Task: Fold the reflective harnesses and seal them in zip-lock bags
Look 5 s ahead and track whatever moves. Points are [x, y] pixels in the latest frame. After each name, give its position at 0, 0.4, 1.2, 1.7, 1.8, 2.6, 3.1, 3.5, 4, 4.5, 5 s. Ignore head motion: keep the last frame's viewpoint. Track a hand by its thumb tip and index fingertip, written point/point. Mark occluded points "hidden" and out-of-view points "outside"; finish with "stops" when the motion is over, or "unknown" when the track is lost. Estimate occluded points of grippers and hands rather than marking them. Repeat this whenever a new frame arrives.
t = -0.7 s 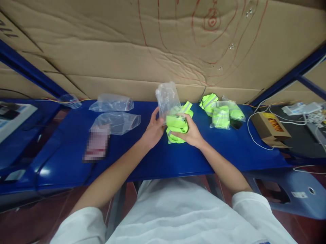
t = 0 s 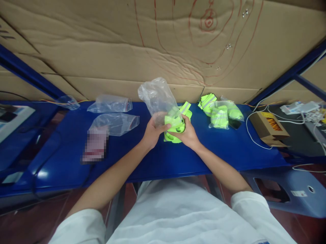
clear zip-lock bag: [159, 100] [164, 104] [158, 101] [159, 102] [158, 102] [161, 105] [160, 106] [162, 107] [161, 107] [161, 110] [164, 108]
left hand: [172, 126]/[166, 115] [177, 131]/[170, 116] [171, 125]/[164, 115] [171, 126]/[166, 115] [170, 125]/[166, 115] [173, 126]/[171, 118] [172, 126]/[172, 117] [173, 125]/[171, 116] [173, 126]/[173, 116] [173, 129]/[174, 122] [169, 126]/[174, 119]
right hand: [168, 132]/[177, 115] [169, 133]/[176, 119] [169, 132]/[174, 117] [170, 130]/[175, 116] [170, 130]/[177, 117] [174, 127]/[177, 119] [176, 126]/[175, 123] [175, 125]/[179, 122] [176, 126]/[173, 125] [174, 126]/[180, 122] [171, 129]/[175, 118]

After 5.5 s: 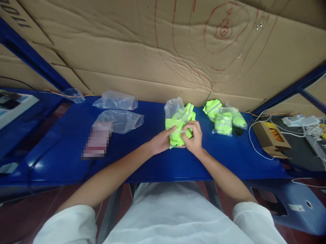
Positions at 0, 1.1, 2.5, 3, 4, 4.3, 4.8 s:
clear zip-lock bag: [175, 116] [173, 117] [172, 151] [179, 140] [177, 141] [169, 138] [173, 137]
neon yellow reflective harness: [177, 132] [175, 126] [172, 153] [178, 143] [176, 143] [167, 141] [172, 140]
left hand: [178, 125]/[185, 126] [177, 126]/[182, 126] [186, 144]/[186, 137] [180, 131]/[183, 129] [178, 125]/[178, 128] [170, 118]/[168, 123] [178, 125]/[176, 121]
right hand: [183, 130]/[183, 130] [173, 135]/[181, 127] [184, 150]/[185, 150] [193, 139]/[197, 139] [190, 136]/[191, 132] [192, 137]/[191, 137] [188, 133]/[191, 136]

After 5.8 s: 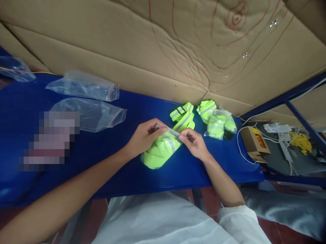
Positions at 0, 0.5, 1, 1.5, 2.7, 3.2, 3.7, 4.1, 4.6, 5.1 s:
clear zip-lock bag: [161, 147] [162, 148] [161, 153] [169, 152] [163, 158] [163, 159] [164, 149] [164, 145] [180, 138] [257, 113]
neon yellow reflective harness: [160, 150] [161, 152] [160, 156] [168, 156] [162, 160] [162, 161] [162, 153] [162, 148] [179, 140] [256, 114]
left hand: [169, 129]/[168, 131] [170, 131]/[168, 132] [171, 133]/[168, 136] [171, 132]/[175, 135] [174, 139]/[172, 140] [175, 139]/[173, 141] [168, 127]/[170, 130] [164, 121]/[169, 124] [162, 118]/[170, 119] [181, 138]/[187, 128]
right hand: [179, 136]/[182, 138] [178, 137]/[178, 139] [175, 140]/[175, 138] [179, 138]/[179, 137] [174, 142]/[177, 144] [174, 143]/[176, 143] [180, 140]/[182, 141] [181, 138]/[178, 132] [183, 155]/[183, 127] [240, 121]/[264, 109]

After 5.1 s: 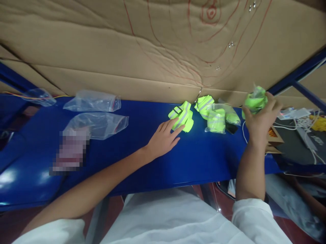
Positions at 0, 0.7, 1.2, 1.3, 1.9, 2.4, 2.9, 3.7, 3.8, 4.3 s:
clear zip-lock bag: [255, 100] [237, 109] [239, 105] stops
neon yellow reflective harness: [255, 101] [237, 110] [239, 107] stops
neon yellow reflective harness: [182, 117] [177, 124] [161, 130] [163, 133] [163, 131] [172, 137] [176, 132] [166, 128] [166, 127] [170, 125]
left hand: [178, 136]/[184, 126] [162, 129]/[167, 128] [147, 122]/[151, 116] [153, 127]/[154, 117] [160, 133]/[158, 120] [166, 136]/[165, 122] [175, 152]/[175, 132] [152, 126]/[147, 114] [165, 137]/[165, 127] [157, 135]/[169, 127]
right hand: [240, 111]/[263, 94] [233, 111]/[246, 102] [250, 99]/[248, 98] [247, 98]/[249, 94] [171, 140]/[176, 120] [179, 130]/[175, 123] [186, 123]/[188, 124] [191, 123]/[188, 123] [189, 125]/[187, 122] [177, 137]/[180, 122]

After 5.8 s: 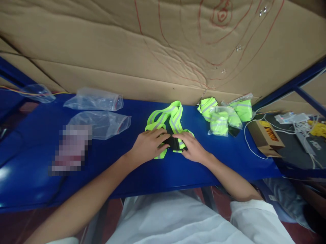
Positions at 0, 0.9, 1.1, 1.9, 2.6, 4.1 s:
left hand: [168, 143]/[169, 138] [164, 137]/[164, 133] [164, 138]/[164, 134] [165, 140]/[165, 137] stops
right hand: [183, 148]/[172, 136] [184, 101]/[187, 114] [184, 100]/[185, 110] [186, 99]/[187, 108] [189, 96]/[188, 105] [190, 100]/[187, 105]

